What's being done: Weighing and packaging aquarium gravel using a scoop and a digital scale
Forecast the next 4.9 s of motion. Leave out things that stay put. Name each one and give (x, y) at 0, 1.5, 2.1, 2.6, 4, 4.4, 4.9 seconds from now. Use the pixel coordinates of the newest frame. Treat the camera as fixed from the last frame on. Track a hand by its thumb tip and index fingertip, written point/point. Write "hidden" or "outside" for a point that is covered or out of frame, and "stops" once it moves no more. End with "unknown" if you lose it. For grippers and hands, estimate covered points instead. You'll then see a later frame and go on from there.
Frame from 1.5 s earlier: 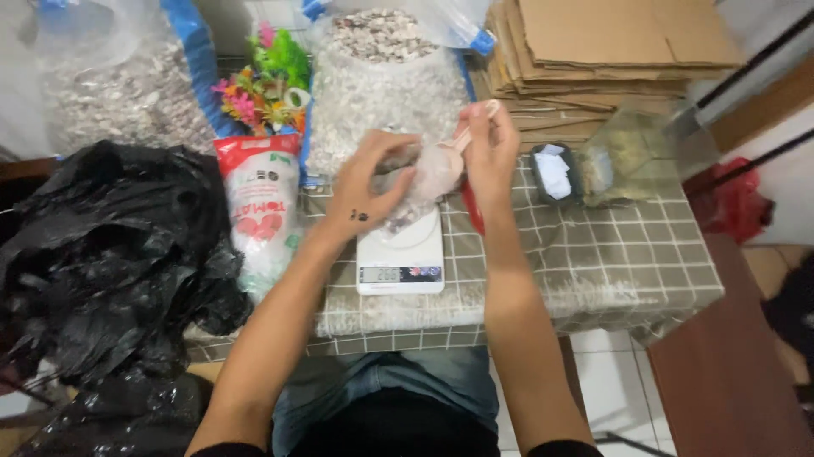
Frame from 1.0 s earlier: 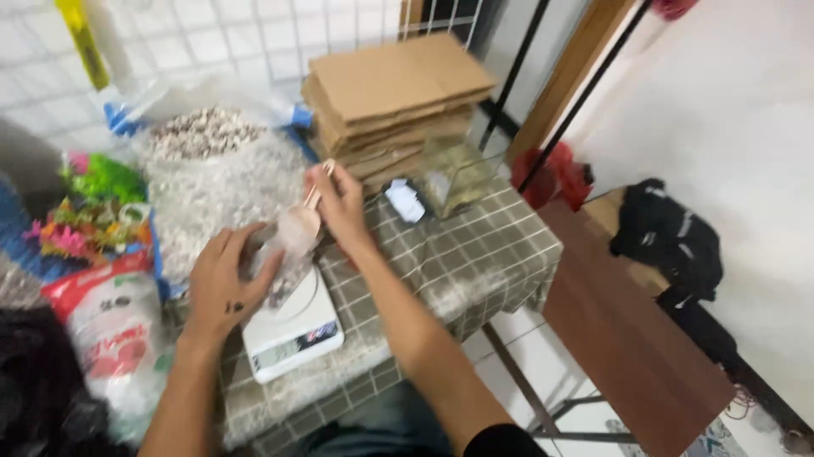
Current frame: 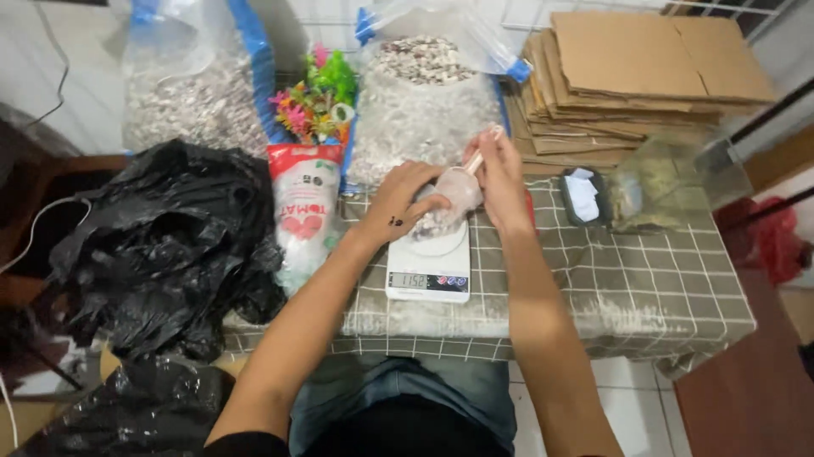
pale pink plastic scoop: (467, 175) (520, 149) (484, 77) (513, 149) (491, 163) (487, 170) (472, 173)
left hand: (454, 203)/(452, 172) (415, 170)/(439, 163) (385, 142)/(396, 137) (408, 148)/(420, 154) (462, 212)/(456, 163) (464, 231)/(463, 163) (464, 235)/(465, 161)
right hand: (484, 132)/(473, 141) (573, 125)/(558, 127) (508, 66)/(500, 59) (566, 120)/(544, 116) (502, 123)/(502, 126) (493, 127)/(494, 133) (482, 133)/(481, 140)

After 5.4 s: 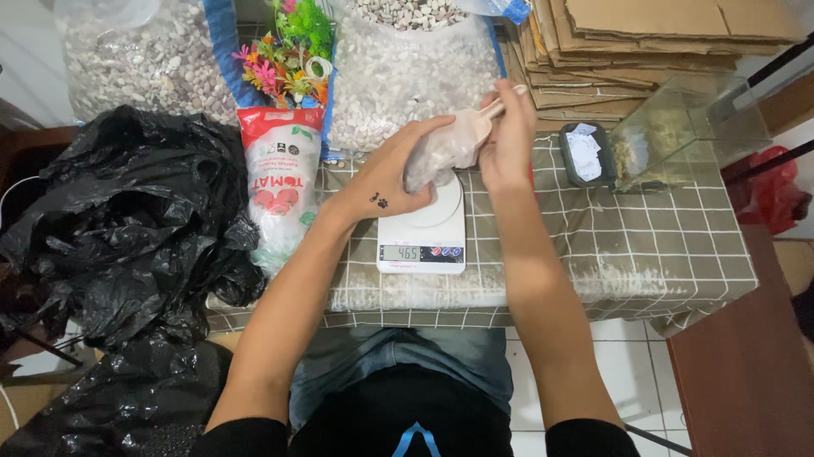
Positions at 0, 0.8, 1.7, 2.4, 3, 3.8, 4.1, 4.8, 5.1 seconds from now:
pale pink plastic scoop: (478, 122) (510, 104) (497, 50) (500, 105) (477, 129) (477, 132) (479, 128) (459, 137) (467, 133)
small clear plastic bag of gravel: (438, 156) (433, 159) (425, 164) (434, 153) (443, 165) (433, 178) (436, 174) (429, 167) (436, 169)
left hand: (428, 188)/(451, 121) (436, 148)/(436, 99) (374, 104)/(382, 77) (431, 168)/(460, 130) (435, 164)/(457, 155) (433, 150)/(436, 146) (436, 131)/(443, 117) (413, 138)/(424, 124) (419, 144)/(430, 130)
right hand: (499, 84)/(501, 86) (553, 73)/(547, 83) (541, 48)/(527, 37) (575, 66)/(535, 64) (494, 72)/(479, 90) (490, 69)/(468, 92) (500, 66)/(475, 91) (494, 91)/(461, 104) (508, 86)/(469, 101)

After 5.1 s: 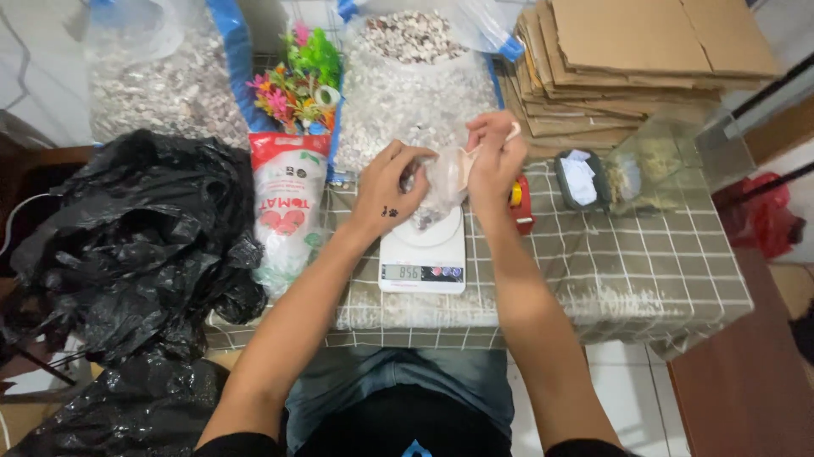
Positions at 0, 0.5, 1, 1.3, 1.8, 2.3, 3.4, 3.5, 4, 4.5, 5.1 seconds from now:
pale pink plastic scoop: (468, 159) (466, 160) (466, 160) (476, 155) (494, 146) (500, 139) (503, 99) (508, 105) (517, 135) (468, 154) (465, 156)
left hand: (422, 168)/(432, 155) (417, 160)/(431, 155) (416, 156)/(437, 150) (448, 190)/(446, 150) (419, 179)/(441, 134) (408, 170)/(414, 163) (385, 140)/(385, 132) (384, 143)/(386, 131) (388, 142)/(389, 136) (440, 173)/(444, 155) (450, 194)/(452, 150)
right hand: (507, 116)/(469, 128) (512, 115)/(469, 132) (517, 119)/(471, 134) (524, 104)/(484, 125) (537, 99)/(501, 118) (547, 103)/(521, 113) (529, 102)/(559, 73) (547, 97)/(582, 74) (573, 101)/(580, 73) (482, 113)/(487, 91) (482, 117)/(482, 106)

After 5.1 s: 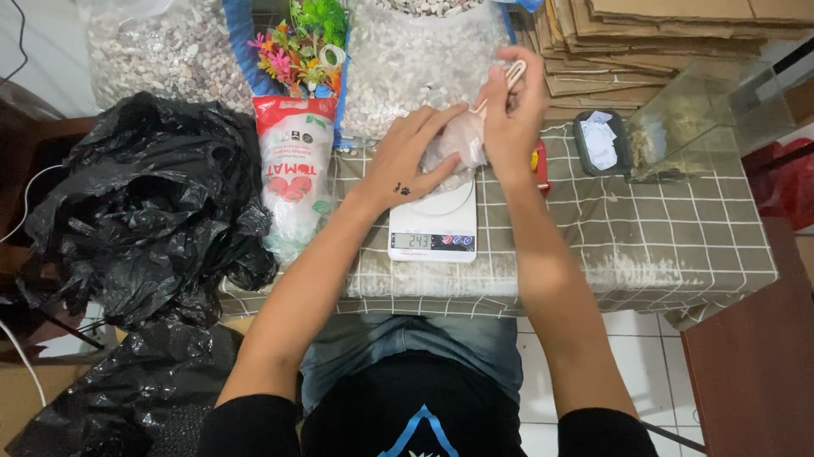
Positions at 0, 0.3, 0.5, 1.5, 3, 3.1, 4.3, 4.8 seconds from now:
pale pink plastic scoop: (478, 114) (472, 118) (477, 118) (511, 102) (550, 65) (553, 69) (492, 114) (498, 113)
left hand: (461, 155)/(464, 108) (456, 151)/(459, 103) (464, 173)/(459, 100) (431, 129)/(449, 116) (376, 95)/(384, 75) (380, 96)/(387, 77) (444, 125)/(444, 133) (422, 130)/(431, 132)
right hand: (497, 70)/(497, 58) (497, 78)/(495, 81) (506, 74)/(506, 76) (554, 60)/(549, 51) (602, 49)/(613, 31) (609, 54)/(613, 38) (519, 62)/(517, 67) (528, 61)/(521, 70)

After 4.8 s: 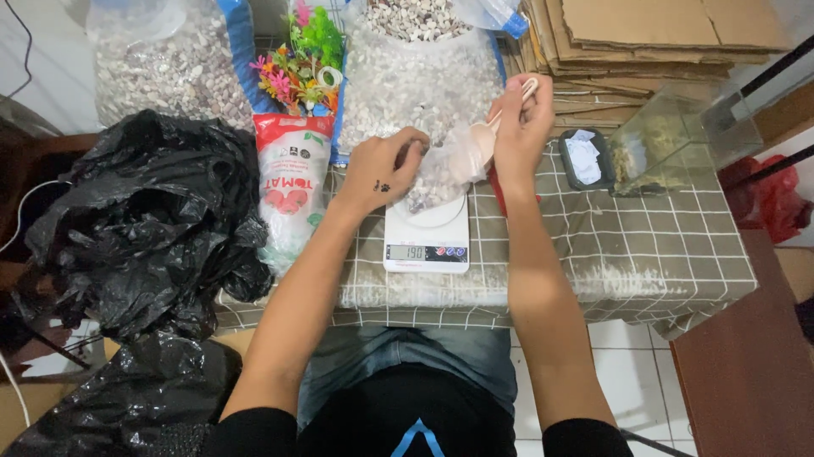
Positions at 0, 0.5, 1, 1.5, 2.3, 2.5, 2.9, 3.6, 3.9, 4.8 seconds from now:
pale pink plastic scoop: (488, 129) (471, 133) (493, 120) (504, 122) (523, 100) (520, 88) (458, 25) (531, 115) (490, 133) (478, 139)
left hand: (416, 145)/(425, 148) (418, 171)/(444, 138) (422, 148)/(417, 159) (412, 167)/(447, 141) (370, 109)/(380, 109) (366, 109)/(377, 109) (367, 110)/(377, 108) (378, 112)/(389, 109) (428, 137)/(434, 115) (429, 160)/(452, 136)
right hand: (515, 81)/(509, 90) (495, 91)/(492, 98) (526, 86)/(521, 92) (545, 85)/(538, 100) (579, 82)/(560, 92) (574, 80)/(553, 88) (456, 38)/(454, 16) (603, 95)/(578, 88) (533, 89)/(514, 99) (519, 93)/(498, 109)

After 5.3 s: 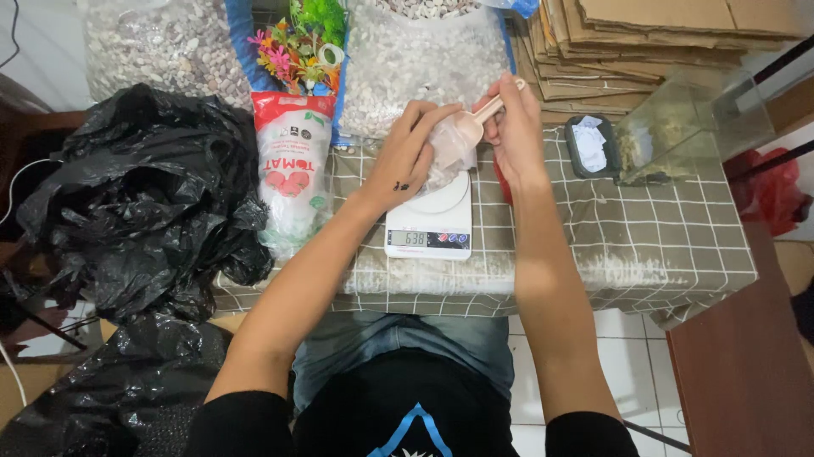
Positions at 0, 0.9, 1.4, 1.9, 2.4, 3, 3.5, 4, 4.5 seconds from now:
pale pink plastic scoop: (476, 121) (538, 100) (538, 100) outside (521, 50) (526, 57) (546, 60) (555, 65) (571, 133)
small clear plastic bag of gravel: (446, 151) (440, 155) (440, 155) (450, 146) (427, 133) (456, 163) stops
left hand: (428, 139)/(458, 108) (391, 97)/(398, 87) (372, 92)/(380, 80) (461, 161)/(454, 95) (414, 117)/(419, 104) (409, 133)/(420, 78) (398, 99)/(412, 80) (417, 108)/(431, 104) (446, 130)/(463, 116)
right hand: (506, 75)/(493, 93) (609, 78)/(581, 83) (612, 80)/(581, 85) outside (549, 56)/(533, 46) (567, 58)/(543, 51) (606, 61)/(574, 55) (617, 65)/(588, 61) (653, 117)/(610, 121)

